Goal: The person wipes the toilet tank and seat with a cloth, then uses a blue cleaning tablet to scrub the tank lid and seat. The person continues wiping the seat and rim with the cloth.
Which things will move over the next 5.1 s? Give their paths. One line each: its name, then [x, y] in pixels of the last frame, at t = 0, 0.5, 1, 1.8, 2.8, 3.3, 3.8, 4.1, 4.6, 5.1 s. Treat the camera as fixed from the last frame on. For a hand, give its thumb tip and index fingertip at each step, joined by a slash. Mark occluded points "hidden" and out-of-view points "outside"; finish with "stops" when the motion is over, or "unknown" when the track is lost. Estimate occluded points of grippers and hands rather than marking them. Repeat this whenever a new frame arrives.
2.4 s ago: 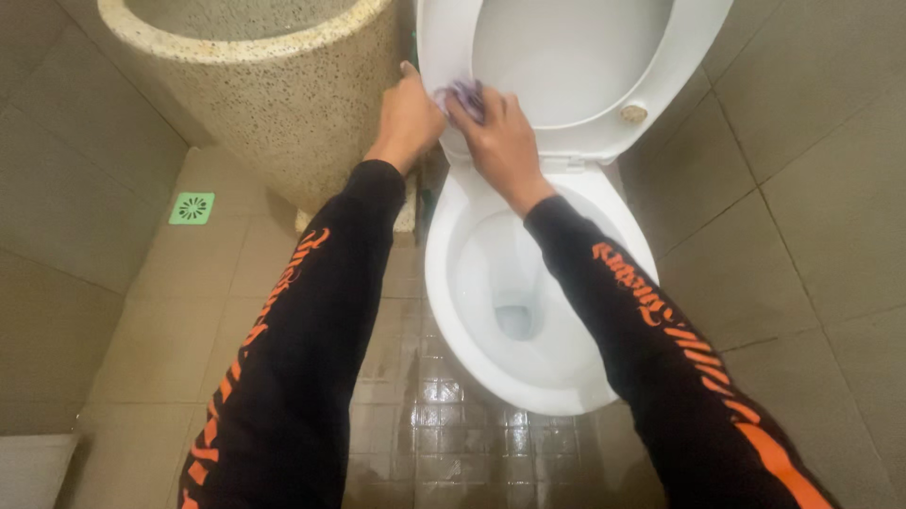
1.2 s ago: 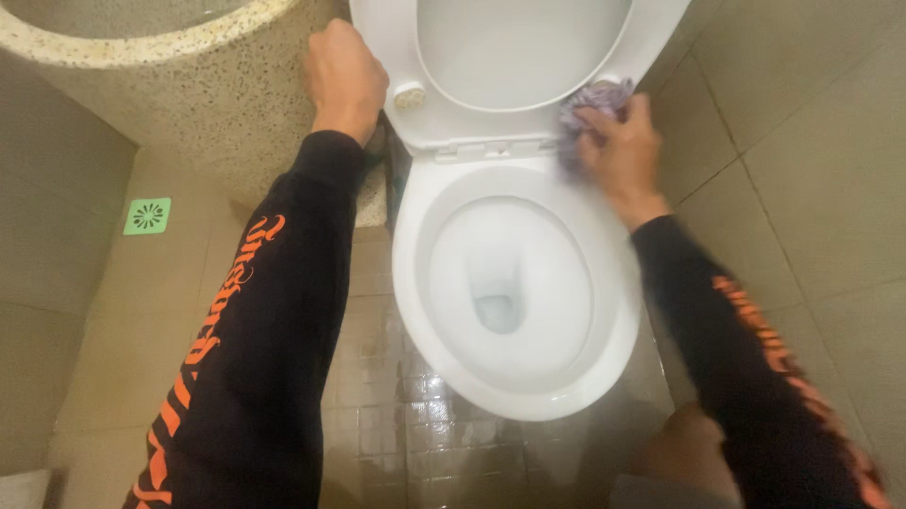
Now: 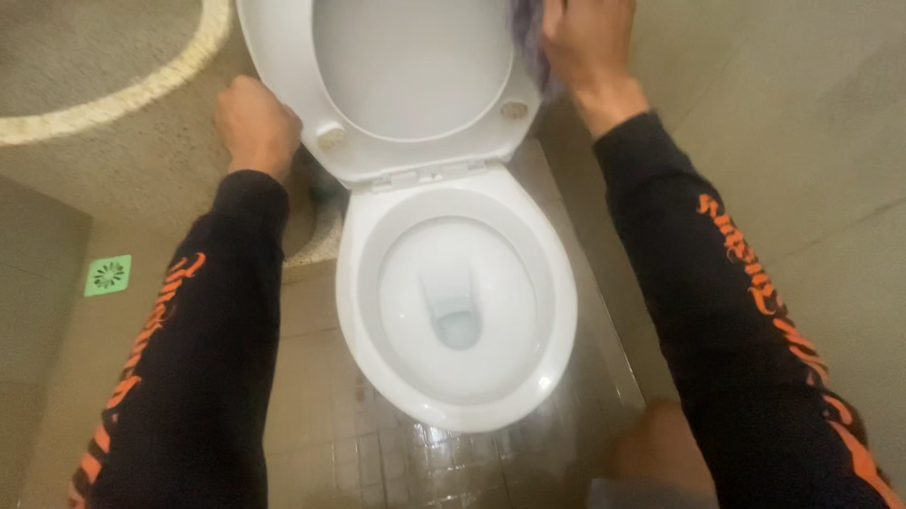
purple cloth: [531, 35] outside [491, 37] hidden [415, 129] [384, 153] [425, 153] [490, 175] [494, 191] [489, 195]
left hand: [278, 107]/[271, 106] [270, 117]/[262, 109] [269, 109]/[264, 113] [266, 120]/[261, 113] [260, 116]/[261, 112] [258, 115]/[259, 112] [268, 114]/[267, 106] [261, 121]/[257, 109] [268, 120]/[265, 118] [273, 119]/[266, 121]
right hand: [548, 13]/[550, 18] outside outside unknown

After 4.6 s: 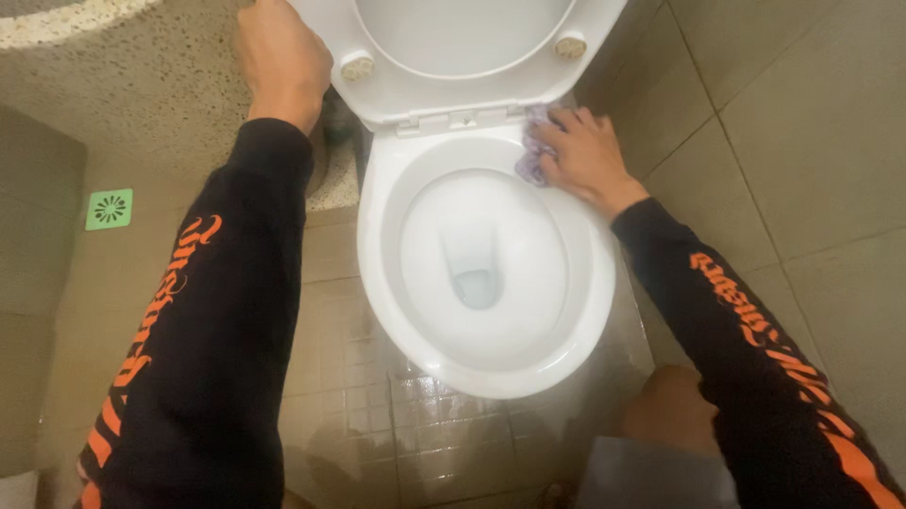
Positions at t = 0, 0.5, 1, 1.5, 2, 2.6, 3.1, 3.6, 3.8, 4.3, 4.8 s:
purple cloth: [539, 141] [533, 145] [531, 147] [518, 154] [518, 150] [522, 108] [506, 130] [384, 128] [402, 138] [506, 130] [520, 137]
left hand: [299, 30]/[296, 27] [305, 28]/[297, 30] [306, 33]/[308, 42] [376, 170]/[333, 139] [374, 170]/[336, 141] [372, 168]/[331, 144] [364, 166]/[327, 144] [361, 167]/[327, 144] [360, 167]/[327, 146] [366, 165]/[333, 143] [368, 168]/[335, 146]
right hand: [542, 153]/[533, 127] [532, 157]/[538, 115] [521, 166]/[517, 132] [524, 160]/[506, 132] [519, 158]/[509, 134] [484, 150]/[469, 124] [519, 157]/[493, 135] [389, 154]/[368, 127] [422, 157]/[388, 131] [519, 140]/[506, 117] [531, 150]/[534, 131]

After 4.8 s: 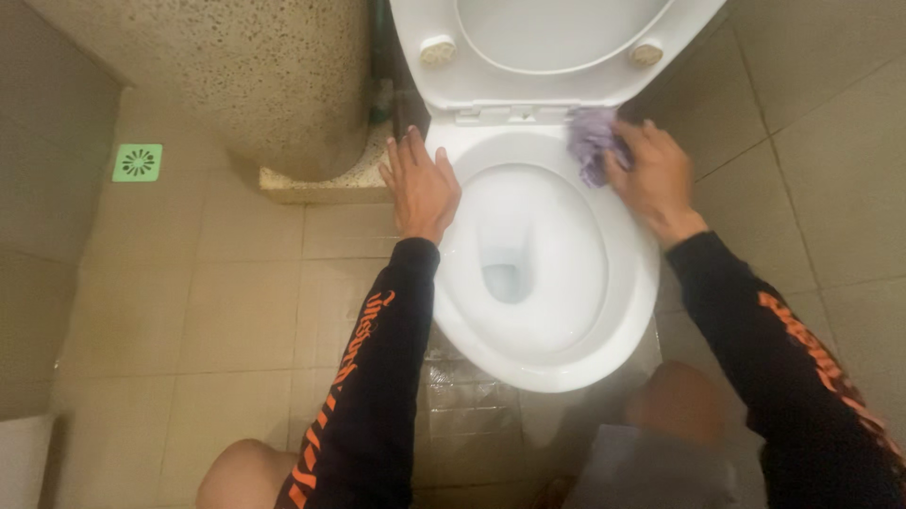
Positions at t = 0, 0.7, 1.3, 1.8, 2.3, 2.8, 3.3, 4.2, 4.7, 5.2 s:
purple cloth: [595, 141] [470, 135] [478, 149] [479, 154] [467, 162] [462, 162] [446, 128] [557, 148] [600, 143] [618, 301]
left hand: [442, 155]/[410, 130] [436, 159]/[402, 134] [435, 155]/[402, 129] [436, 159]/[404, 131] [436, 163]/[412, 139] [437, 166]/[413, 142] [439, 165]/[417, 141] [433, 168]/[407, 143] [433, 171]/[408, 146] [423, 169]/[399, 147]
right hand: [604, 155]/[610, 136] [463, 158]/[453, 132] [474, 155]/[461, 130] [487, 155]/[474, 133] [467, 142]/[459, 137] [462, 142]/[461, 141] [448, 159]/[439, 139] [563, 169]/[543, 153] [585, 160]/[606, 132] [606, 333]/[613, 302]

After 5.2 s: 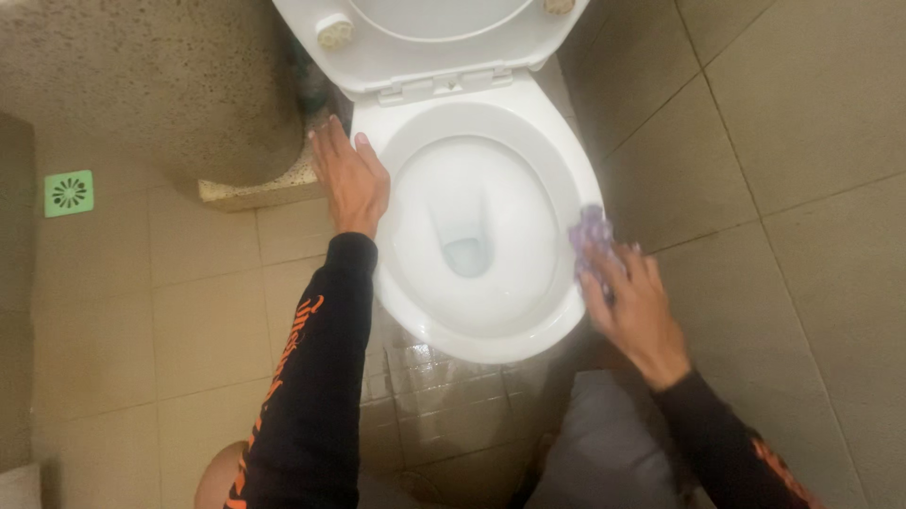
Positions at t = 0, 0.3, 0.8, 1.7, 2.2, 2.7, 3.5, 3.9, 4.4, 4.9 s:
purple cloth: [592, 240] [503, 315] [330, 227] [482, 176] [368, 126] [364, 185] [402, 271] [472, 173] [373, 241] [435, 286]
left hand: [362, 135]/[332, 115] [347, 129]/[324, 111] [268, 164]/[273, 163] [465, 127]/[472, 118] [339, 188]/[330, 177] [332, 196]/[324, 189] [344, 190]/[332, 187] [333, 190]/[327, 190] [336, 197]/[323, 193] [325, 199]/[311, 201]
right hand: [584, 276]/[588, 242] [494, 353]/[483, 325] [328, 284]/[327, 277] [498, 161]/[474, 157] [363, 139]/[383, 117] [387, 195]/[375, 190] [394, 271]/[394, 273] [457, 208]/[460, 189] [366, 232]/[376, 231] [408, 288]/[408, 288]

